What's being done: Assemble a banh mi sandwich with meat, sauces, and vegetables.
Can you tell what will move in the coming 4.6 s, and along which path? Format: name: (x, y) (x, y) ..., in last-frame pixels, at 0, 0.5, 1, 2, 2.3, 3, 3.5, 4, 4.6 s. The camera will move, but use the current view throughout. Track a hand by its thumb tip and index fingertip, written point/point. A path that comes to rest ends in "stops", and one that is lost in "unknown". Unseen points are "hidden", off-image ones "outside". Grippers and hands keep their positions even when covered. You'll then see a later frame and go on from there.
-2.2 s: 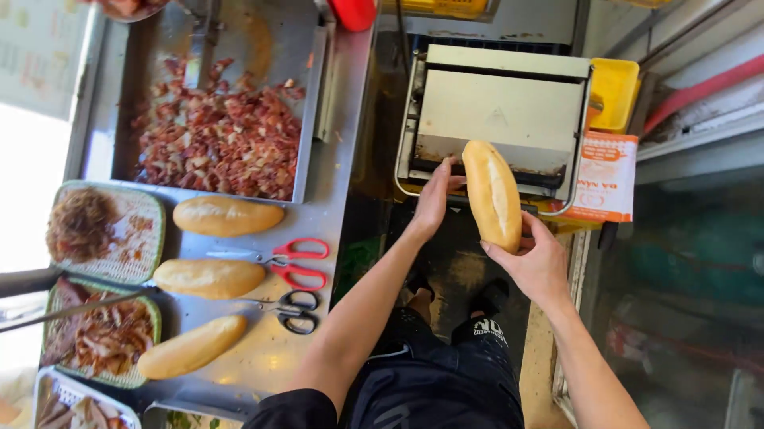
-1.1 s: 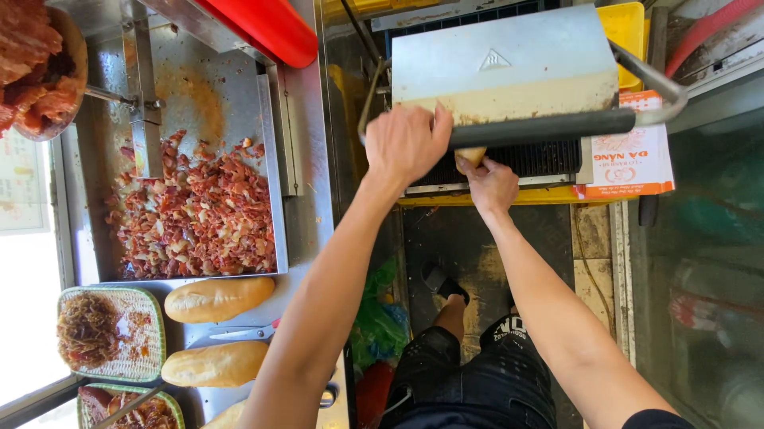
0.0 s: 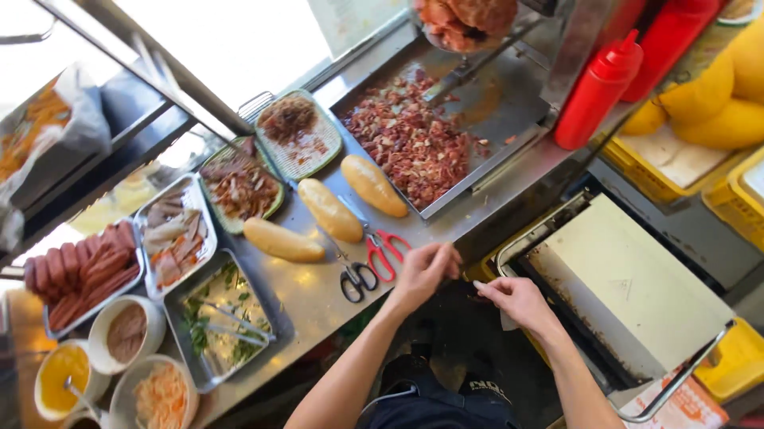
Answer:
baguette roll: (374, 186) (374, 186) (374, 186) (374, 186) (374, 186) (336, 187) (293, 243) (295, 232) (295, 232)
baguette roll: (330, 210) (330, 210) (330, 210) (330, 210) (330, 210) (330, 210) (275, 262) (271, 252) (271, 252)
baguette roll: (283, 241) (283, 241) (283, 241) (283, 241) (283, 241) (283, 241) (245, 259) stops
left hand: (451, 250)/(458, 264) (320, 348)/(304, 325) (362, 358)/(365, 349) (407, 311)/(402, 282) (348, 348)/(335, 324) (260, 397)/(264, 378) (265, 369)/(270, 350) (333, 291)/(322, 273) (377, 290)/(357, 268)
right hand: (482, 287)/(485, 297) (397, 300)/(424, 310) (452, 364)/(472, 387) (422, 287)/(416, 299) (368, 269)/(366, 267) (335, 216)/(360, 180) (299, 262)/(318, 228) (348, 275)/(353, 242) (369, 260)/(368, 231)

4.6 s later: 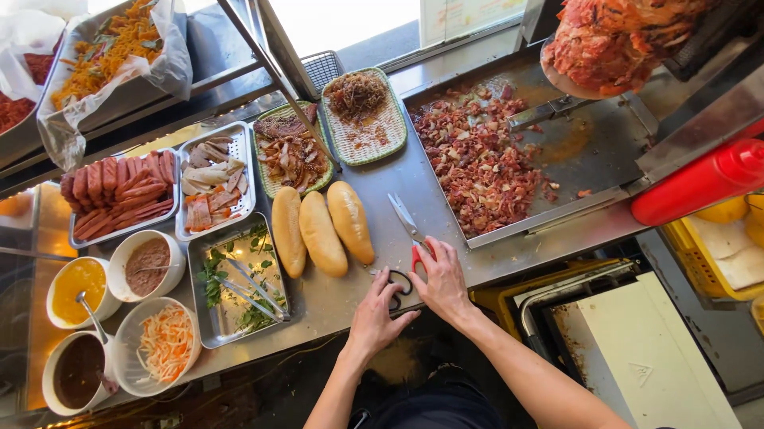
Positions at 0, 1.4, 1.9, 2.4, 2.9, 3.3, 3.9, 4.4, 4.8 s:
black-handled scissors: (394, 284) (293, 317) hidden hidden hidden hidden hidden hidden hidden
left hand: (411, 309)/(396, 280) outside outside outside outside outside outside outside outside
right hand: (411, 276)/(418, 247) (248, 358)/(260, 348) outside outside outside outside outside outside outside

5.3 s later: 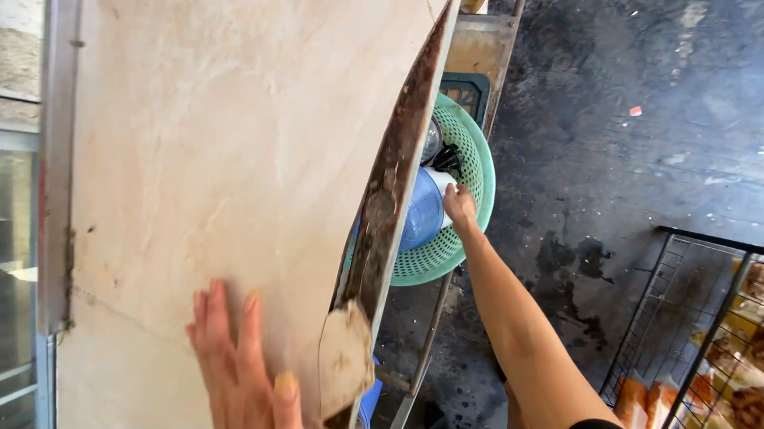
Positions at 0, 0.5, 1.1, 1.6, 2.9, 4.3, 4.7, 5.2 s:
white ceramic bowl: (442, 195) (432, 202) (458, 223) outside outside outside outside outside
left hand: (287, 369)/(249, 297) (245, 336)/(215, 313) (283, 347)/(241, 280) outside/(162, 398) outside outside outside outside
right hand: (448, 184)/(455, 184) (419, 191)/(440, 192) (465, 219)/(462, 216) outside outside outside outside outside

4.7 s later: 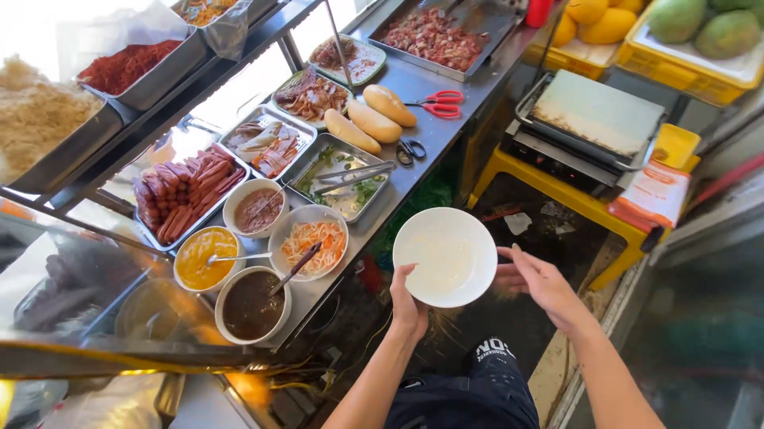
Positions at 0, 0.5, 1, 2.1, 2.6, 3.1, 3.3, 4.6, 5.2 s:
white ceramic bowl: (444, 256) (422, 197) (389, 171) (419, 57) (431, 33) (416, 45) (417, 55) (411, 46) (411, 41)
metal tongs: (352, 178) (352, 178) (391, 119) (457, 12) (447, 2) (493, 2) (465, 27) (479, 15) (436, 8)
portion of chopped roasted meat: hidden hidden hidden (427, 13) (436, 12) (414, 63) (414, 72) (409, 63) (408, 59)
left hand: (410, 265)/(422, 255) (398, 210)/(400, 204) (370, 180)/(369, 178) (405, 59)/(406, 68) (408, 34)/(409, 39) (395, 49)/(395, 51) (396, 58)/(395, 61) (392, 51)/(389, 53) (392, 42)/(391, 48)
right hand: (512, 253)/(495, 252) (405, 150)/(402, 147) (413, 113)/(408, 112) (470, 8)/(467, 11) outside outside/(506, 1) (483, 22)/(480, 29) (489, 17)/(489, 18) (448, 8)/(446, 4)

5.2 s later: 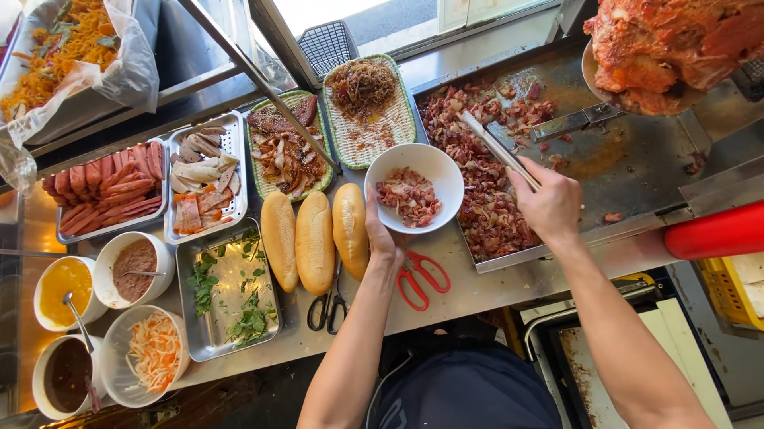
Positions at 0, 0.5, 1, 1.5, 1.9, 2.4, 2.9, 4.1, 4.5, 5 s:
white ceramic bowl: (414, 188) (421, 181) (414, 198) (409, 195) (418, 178) (410, 189) (408, 207) (443, 191) (410, 200) (405, 198)
metal tongs: (499, 151) (505, 195) (539, 149) (472, 142) (491, 154) (594, 227) (488, 196) (520, 235) (547, 212) (475, 157)
portion of chopped roasted meat: (408, 197) (417, 188) (410, 204) (405, 201) (414, 184) (407, 195) (407, 211) (439, 195) (409, 204) (403, 204)
left hand: (368, 189)/(386, 174) (375, 185)/(390, 168) (368, 201)/(379, 183) (362, 198)/(379, 182) (375, 180)/(396, 168) (366, 193)/(379, 176) (364, 211)/(377, 196) (391, 191)/(406, 172) (362, 205)/(377, 188) (357, 203)/(375, 187)
right hand: (509, 172)/(519, 155) (513, 233)/(525, 199) (541, 172)/(551, 163) (483, 164)/(490, 145) (501, 185)/(512, 159) (626, 244)/(623, 232) (505, 216)/(511, 204) (547, 250)/(555, 221) (573, 229)/(568, 232) (487, 175)/(494, 166)

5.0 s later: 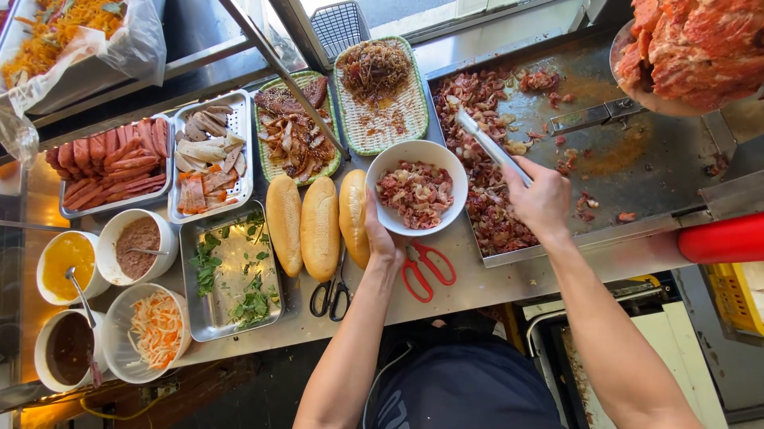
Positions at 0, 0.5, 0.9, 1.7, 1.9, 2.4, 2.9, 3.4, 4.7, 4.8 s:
white ceramic bowl: (417, 187) (446, 170) (419, 178) (414, 182) (422, 173) (443, 169) (433, 174) (413, 187) (413, 197) (413, 196)
metal tongs: (492, 148) (476, 188) (546, 184) (485, 122) (509, 132) (495, 182) (496, 209) (545, 91) (497, 156) (536, 174)
portion of chopped roasted meat: (414, 193) (442, 177) (418, 183) (413, 187) (419, 179) (438, 176) (431, 177) (413, 190) (412, 200) (413, 199)
left hand: (368, 190)/(386, 174) (392, 172)/(406, 154) (369, 182)/(388, 163) (363, 187)/(387, 169) (373, 176)/(393, 159) (390, 170)/(404, 150) (380, 178)/(395, 160) (362, 191)/(384, 171) (359, 201)/(378, 182) (359, 200)/(380, 182)
right hand: (504, 166)/(511, 158) (501, 221)/(510, 189) (574, 213)/(575, 204) (497, 140)/(503, 134) (524, 153)/(531, 142) (510, 216)/(520, 185) (519, 233)/(527, 197) (542, 114)/(557, 116) (521, 187)/(525, 161) (554, 203)/(561, 178)

